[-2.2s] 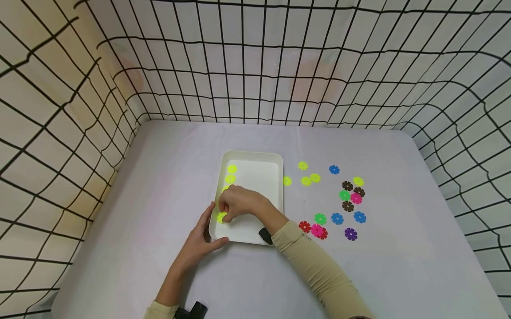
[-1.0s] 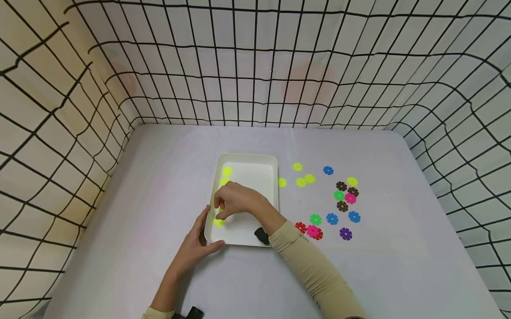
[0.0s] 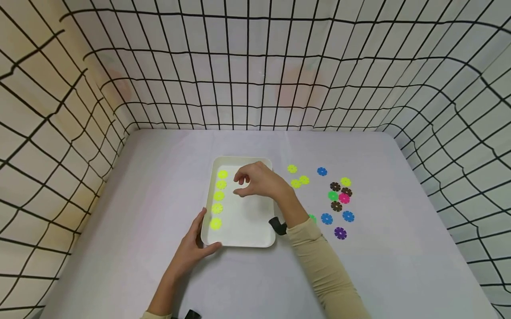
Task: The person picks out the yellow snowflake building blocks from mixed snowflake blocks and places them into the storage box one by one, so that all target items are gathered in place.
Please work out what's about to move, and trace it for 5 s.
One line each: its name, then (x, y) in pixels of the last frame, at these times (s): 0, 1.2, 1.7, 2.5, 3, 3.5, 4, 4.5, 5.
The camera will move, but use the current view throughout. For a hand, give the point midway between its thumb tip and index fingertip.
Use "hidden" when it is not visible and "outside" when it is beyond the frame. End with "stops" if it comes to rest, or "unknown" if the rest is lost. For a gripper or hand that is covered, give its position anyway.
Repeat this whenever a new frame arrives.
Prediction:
right hand: (240, 188) (281, 183) (280, 186) (281, 186) (284, 186) (279, 185) (279, 187) (281, 186) (280, 180)

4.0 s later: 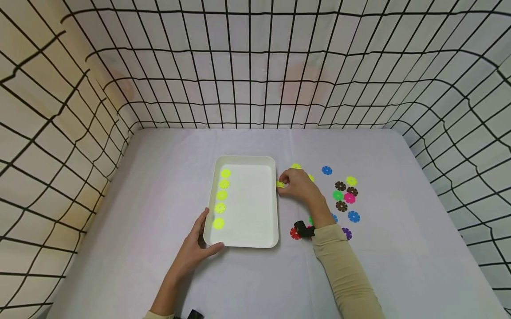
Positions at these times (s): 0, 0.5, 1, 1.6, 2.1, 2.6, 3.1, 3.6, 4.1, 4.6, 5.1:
yellow snowflake block: (281, 184) (281, 183) (280, 177) (268, 166) (247, 162) (234, 162) (236, 169) stops
right hand: (282, 186) (285, 185) (284, 179) (271, 168) (250, 164) (239, 164) (240, 170) (240, 173) (240, 173) (239, 172) (237, 169)

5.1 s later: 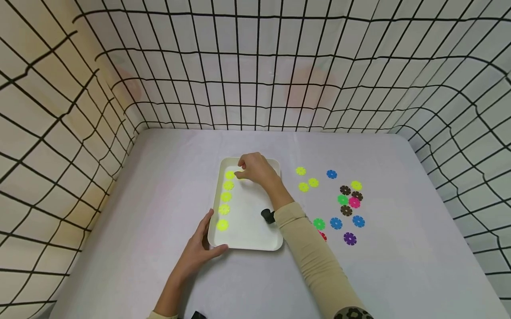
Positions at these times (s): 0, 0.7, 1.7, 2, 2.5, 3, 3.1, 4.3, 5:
right hand: (242, 170) (265, 163) (329, 171) (338, 176) (350, 180) (357, 183) (358, 184) (360, 186) (355, 185)

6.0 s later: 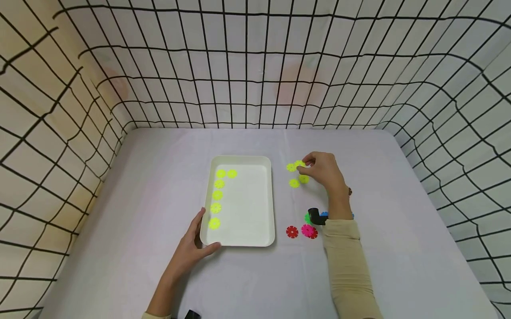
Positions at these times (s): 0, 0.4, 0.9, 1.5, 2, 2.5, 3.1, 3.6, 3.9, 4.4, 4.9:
yellow snowflake block: (300, 164) (268, 161) (240, 167) (231, 177) (232, 180) (231, 181) stops
right hand: (304, 167) (272, 163) (245, 169) (235, 178) (236, 181) (236, 182) (236, 183) (235, 182) (233, 179) (238, 172) (261, 164)

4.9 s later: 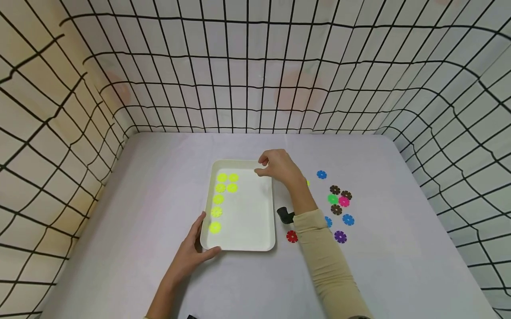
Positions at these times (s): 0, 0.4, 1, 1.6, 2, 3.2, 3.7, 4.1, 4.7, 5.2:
yellow snowflake block: (294, 187) (294, 187) (294, 187) (294, 187) (294, 186) (295, 187) (295, 187) (294, 187) (291, 182) (281, 177)
right hand: (262, 168) (275, 170) (285, 182) (293, 187) (296, 188) (298, 189) (298, 189) (297, 189) (294, 184) (284, 179)

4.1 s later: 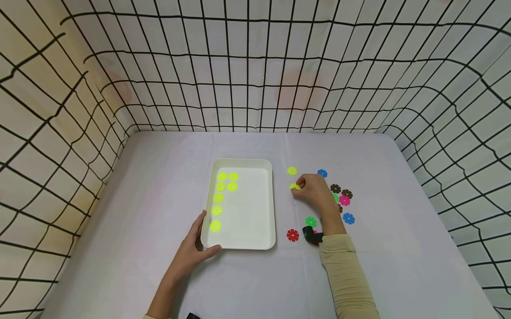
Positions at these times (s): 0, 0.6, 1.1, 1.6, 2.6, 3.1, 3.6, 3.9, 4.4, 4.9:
yellow snowflake block: (295, 186) (292, 181) (282, 175) (256, 172) (229, 184) (230, 193) (230, 194) stops
right hand: (298, 188) (295, 183) (285, 178) (260, 174) (233, 185) (234, 194) (234, 196) (233, 197) (233, 194) (233, 187)

